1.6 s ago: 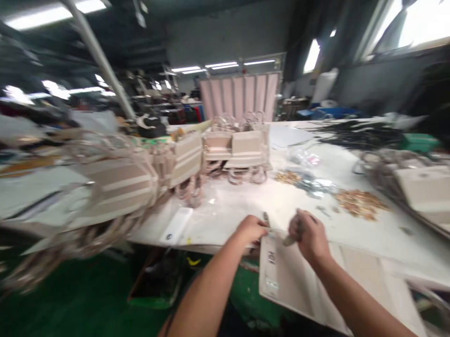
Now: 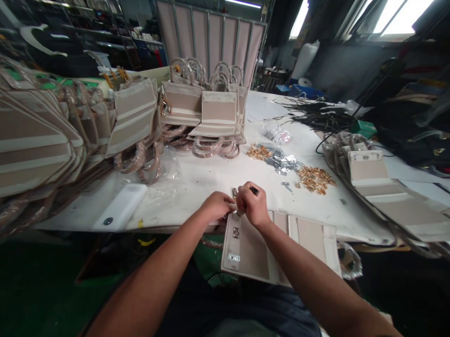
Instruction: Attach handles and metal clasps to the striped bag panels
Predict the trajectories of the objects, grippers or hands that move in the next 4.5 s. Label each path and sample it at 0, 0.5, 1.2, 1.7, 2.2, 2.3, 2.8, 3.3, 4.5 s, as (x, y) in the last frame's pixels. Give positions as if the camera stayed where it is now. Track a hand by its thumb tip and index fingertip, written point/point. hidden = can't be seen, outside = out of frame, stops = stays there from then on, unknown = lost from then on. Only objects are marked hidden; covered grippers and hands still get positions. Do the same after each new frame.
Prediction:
tan bag panel with handle and striped backing: (278, 249) (279, 253) (279, 254) (278, 245) (282, 251) (279, 252) (247, 239) (274, 320) (285, 285)
dark-handled metal hand tool: (247, 197) (235, 193) (247, 197) (244, 195) (255, 196) (258, 195) (285, 245) outside (368, 241)
left hand: (237, 212)/(237, 209) (235, 208)/(232, 212) (235, 212)/(235, 211) (235, 211)/(234, 213) (239, 209)/(236, 210) (239, 210)/(236, 211) (240, 233)/(239, 222) (221, 255)/(220, 241) (251, 247)/(234, 209)
right hand: (245, 184)/(252, 200) (221, 191)/(231, 203) (238, 188)/(245, 202) (237, 189)/(243, 202) (247, 186)/(253, 198) (248, 187)/(253, 199) unknown

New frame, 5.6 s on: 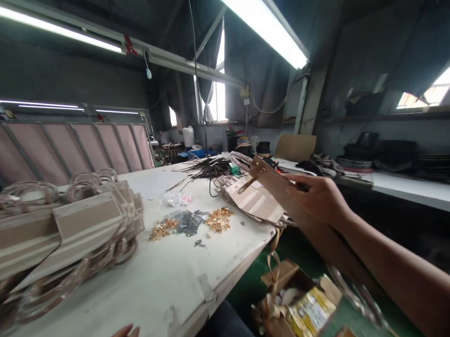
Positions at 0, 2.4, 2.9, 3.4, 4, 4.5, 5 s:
tan bag panel with handle and striped backing: (309, 223) hidden (267, 205) stops
tan bag panel with handle and striped backing: (81, 229) (61, 266) outside outside hidden hidden outside
right hand: (285, 188)/(281, 178) (51, 314)/(57, 323) outside unknown

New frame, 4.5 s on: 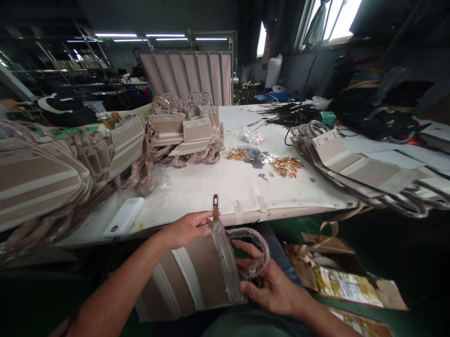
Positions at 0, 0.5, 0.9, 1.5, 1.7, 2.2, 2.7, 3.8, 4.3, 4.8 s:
tan bag panel with handle and striped backing: (190, 276) (201, 252) (196, 244) (197, 243) (197, 242) (197, 239) (196, 239) stops
left hand: (215, 233)/(223, 219) (220, 215)/(226, 206) (217, 208)/(218, 204) (219, 219)/(218, 206) stops
right hand: (242, 293)/(228, 263) (241, 245)/(237, 259) (242, 227)/(243, 245) (228, 212)/(223, 205) (227, 209)/(224, 203) (228, 211)/(223, 204) (227, 210)/(222, 204) (266, 180)/(265, 180) (266, 181)/(265, 180) (256, 183)/(256, 183)

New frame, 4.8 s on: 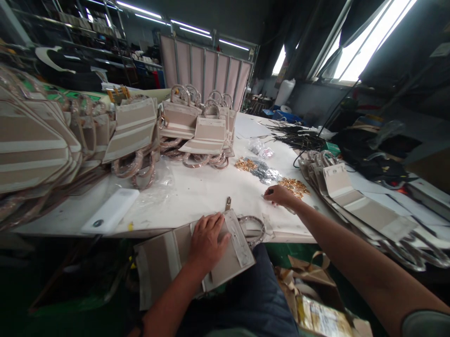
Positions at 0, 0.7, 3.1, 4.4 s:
dark-handled metal hand tool: (269, 192) (231, 208) (276, 186) (243, 228)
small silver backing plate: (265, 198) (227, 217) (232, 219) (232, 219)
left hand: (226, 234)/(225, 217) (226, 229)/(225, 216) (226, 222)/(229, 219) (229, 220)/(228, 218)
right hand: (266, 199)/(265, 199) (231, 216)/(227, 216) (266, 191)/(266, 190) (240, 236)/(236, 231)

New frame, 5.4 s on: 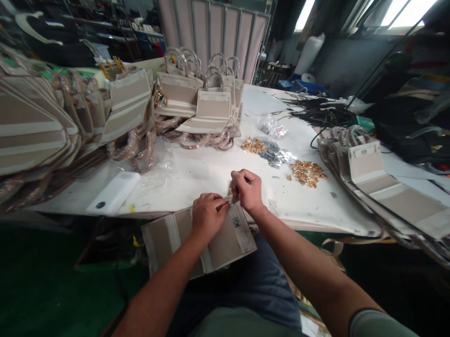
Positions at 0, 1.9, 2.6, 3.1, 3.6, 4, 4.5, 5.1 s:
tan bag panel with handle and striped backing: (199, 241) hidden (202, 249) (203, 244) (200, 245) (200, 245) stops
dark-handled metal hand tool: (239, 184) (219, 192) (232, 188) (240, 182) (237, 186) (237, 185) (248, 197) (255, 206)
right hand: (237, 170)/(244, 185) (202, 190)/(221, 201) (223, 176)/(231, 194) (229, 172)/(235, 189) (224, 179)/(232, 194) (223, 179)/(232, 192) (243, 178)/(249, 193) (264, 185)/(265, 197)

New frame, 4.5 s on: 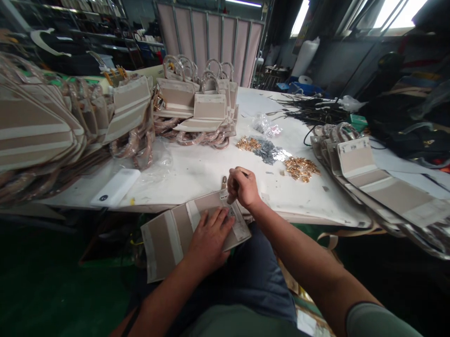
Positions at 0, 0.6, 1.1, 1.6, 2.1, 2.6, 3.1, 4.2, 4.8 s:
tan bag panel with handle and striped backing: (193, 232) (194, 231) (194, 234) (189, 237) (191, 237) (181, 241) (163, 256) (210, 227) (214, 208)
dark-handled metal hand tool: (236, 187) (244, 197) (227, 192) (219, 203) (237, 199) (281, 229) (249, 204) (249, 208) (256, 189)
left hand: (229, 249)/(234, 219) (231, 247)/(234, 219) (227, 249)/(234, 220) (226, 250)/(234, 221) (228, 250)/(233, 221) (218, 241)/(228, 223) (100, 231)/(125, 201) (184, 194)/(187, 196) (202, 188)/(201, 191)
right hand: (231, 170)/(236, 183) (252, 177)/(254, 189) (211, 189)/(223, 202) (205, 202)/(220, 211) (225, 190)/(233, 206) (273, 215)/(277, 239) (216, 211)/(223, 183) (244, 187)/(245, 202) (243, 183)/(246, 193)

